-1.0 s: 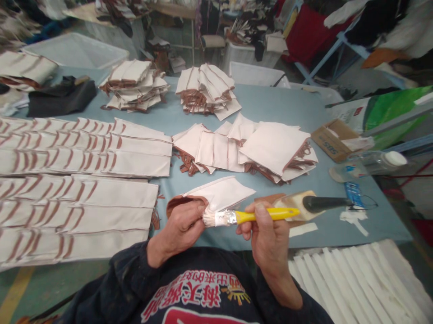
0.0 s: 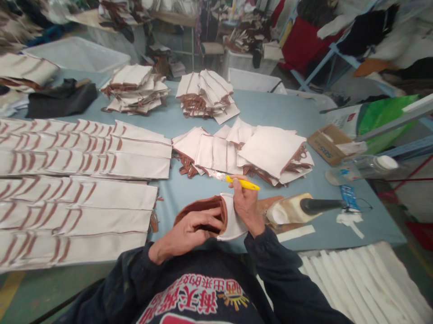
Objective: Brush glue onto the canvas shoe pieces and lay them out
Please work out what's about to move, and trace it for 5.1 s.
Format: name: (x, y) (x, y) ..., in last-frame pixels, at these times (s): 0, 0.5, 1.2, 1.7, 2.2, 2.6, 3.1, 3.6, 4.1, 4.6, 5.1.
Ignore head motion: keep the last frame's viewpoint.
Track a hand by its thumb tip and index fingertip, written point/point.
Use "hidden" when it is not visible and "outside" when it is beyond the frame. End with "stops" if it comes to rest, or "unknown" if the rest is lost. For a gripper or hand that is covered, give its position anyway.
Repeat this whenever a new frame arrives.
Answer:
yellow-handled glue brush: (235, 181) (273, 185) (260, 202) (257, 219) (239, 230) (275, 223) (270, 225) (269, 219) (277, 217) (265, 225) (261, 239)
white canvas shoe piece with brown lining: (213, 217) (225, 210) (224, 219) (222, 213) (220, 207) (221, 205) (214, 203) (213, 199) stops
left hand: (212, 236)/(222, 236) (217, 205)/(210, 211) (215, 210)/(218, 215) (212, 202)/(216, 203) (216, 206)/(220, 214) (205, 212)/(206, 227) (208, 218)/(209, 232) (209, 216)/(213, 226) (208, 215)/(216, 222) stops
right hand: (236, 179)/(231, 179) (279, 182)/(263, 183) (253, 200)/(243, 204) (251, 216)/(245, 215) (230, 225)/(222, 220) (271, 213)/(257, 213) (264, 214)/(252, 222) (264, 214)/(252, 219) (268, 204)/(258, 210) (256, 212)/(247, 217) (251, 225)/(242, 231)

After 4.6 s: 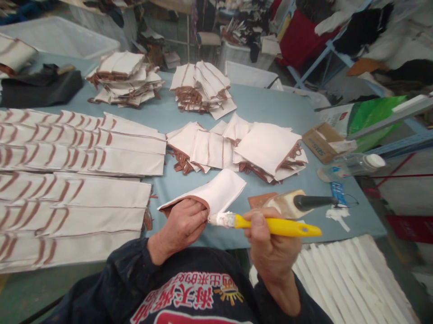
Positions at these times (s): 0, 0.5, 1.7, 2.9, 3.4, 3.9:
yellow-handled glue brush: (262, 225) (258, 239) (271, 216) (270, 209) (257, 207) (244, 205)
white canvas shoe piece with brown lining: (206, 196) (208, 196) (221, 203) (184, 204) (126, 215) (125, 200)
left hand: (203, 216)/(210, 222) (201, 215)/(210, 222) (210, 225)/(222, 232) (163, 213)/(162, 208) (109, 197)/(106, 202) (103, 184)/(105, 183)
right hand: (253, 212)/(244, 217) (248, 225)/(239, 231) (272, 205)/(255, 215) (272, 203)/(266, 207) (255, 202)/(254, 207) (240, 199)/(241, 205)

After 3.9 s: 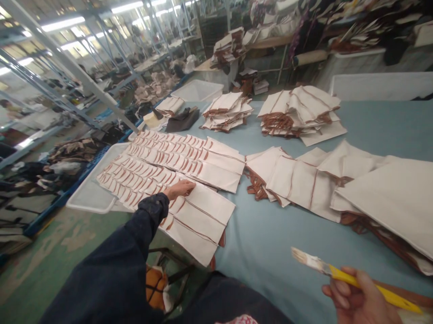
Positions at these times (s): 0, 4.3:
white canvas shoe piece with brown lining: (288, 177) (285, 197)
left hand: (198, 184)/(198, 183) (289, 198)/(283, 197)

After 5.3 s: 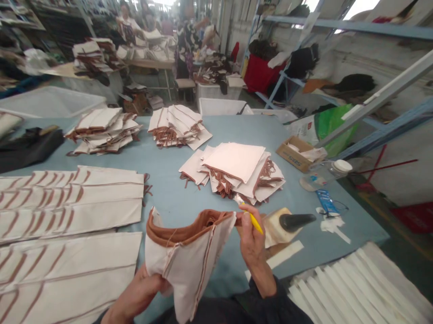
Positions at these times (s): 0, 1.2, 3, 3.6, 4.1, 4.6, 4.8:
yellow-handled glue brush: (249, 214) (248, 291) hidden (271, 242) (280, 255) (284, 259) (271, 256)
white canvas shoe piece with brown lining: (189, 257) (218, 319) (209, 279) (207, 267) (208, 267) stops
left hand: (167, 288)/(169, 284) (199, 281)/(199, 291) (201, 287)/(199, 286) (203, 275)/(200, 284) (206, 274)/(204, 286) (208, 278)/(208, 289) (208, 277)/(207, 290)
right hand: (245, 212)/(239, 208) (232, 293)/(233, 302) unknown

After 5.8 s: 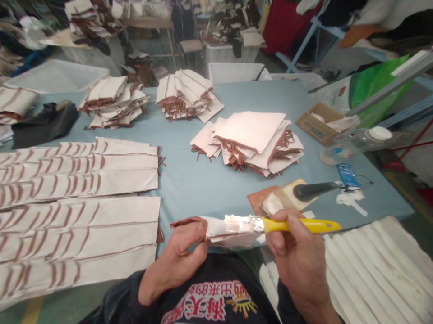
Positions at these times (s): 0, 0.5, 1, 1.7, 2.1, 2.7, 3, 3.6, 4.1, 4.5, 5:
yellow-handled glue brush: (279, 226) (267, 237) (266, 244) (289, 237) (267, 258) (288, 242) (255, 230) (257, 256) (258, 262) (288, 285) (247, 284)
white canvas shoe piece with brown lining: (216, 231) (198, 221) (203, 225) (204, 223) (205, 226) (218, 232) (213, 242) (213, 260) (217, 251) (218, 244) (214, 243)
left hand: (202, 235)/(203, 252) (196, 241)/(208, 252) (198, 243)/(210, 254) (203, 241)/(215, 249) (203, 243)/(215, 252) (204, 225)/(202, 229) (207, 235)/(205, 235) (207, 244)/(208, 239) (209, 242)/(207, 236) (204, 238)/(205, 231) (205, 238)/(200, 243)
right hand: (286, 209)/(275, 220) (263, 226)/(255, 238) (264, 228)/(256, 242) (279, 217)/(270, 229) (251, 242)/(247, 257) (289, 230)/(271, 237) (254, 225)/(241, 226) (247, 247)/(236, 242) (244, 255)/(233, 254) (270, 272)/(258, 267) (237, 267)/(225, 258)

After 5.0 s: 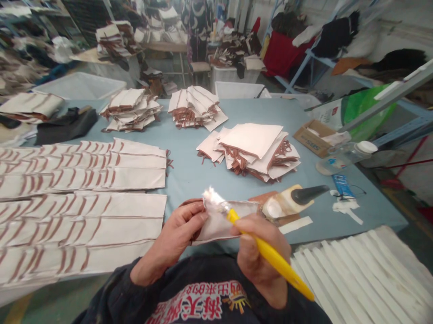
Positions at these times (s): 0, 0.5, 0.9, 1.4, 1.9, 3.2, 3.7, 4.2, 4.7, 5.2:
yellow-handled glue brush: (252, 237) (272, 184) (277, 194) (287, 236) (280, 229) (272, 221) (287, 231) (247, 198) (253, 182) (283, 222)
white canvas shoe piece with brown lining: (222, 221) (231, 219) (218, 232) (210, 216) (210, 217) (228, 222) (229, 226) (219, 224) (219, 211) (207, 224)
left hand: (215, 215)/(210, 223) (211, 226)/(214, 229) (211, 237)/(204, 254) (201, 236)/(210, 248) (201, 232)/(213, 241) (227, 212)/(221, 222) (225, 210)/(218, 218) (226, 211)/(223, 220) (213, 229)/(219, 235) (203, 229)/(208, 240)
right hand: (243, 226)/(234, 221) (265, 179)/(257, 179) (269, 187)/(259, 189) (278, 220)/(265, 234) (268, 221)/(256, 236) (263, 218)/(254, 220) (263, 220)/(253, 220) (245, 196)/(238, 192) (250, 176)/(244, 177) (275, 211)/(263, 222)

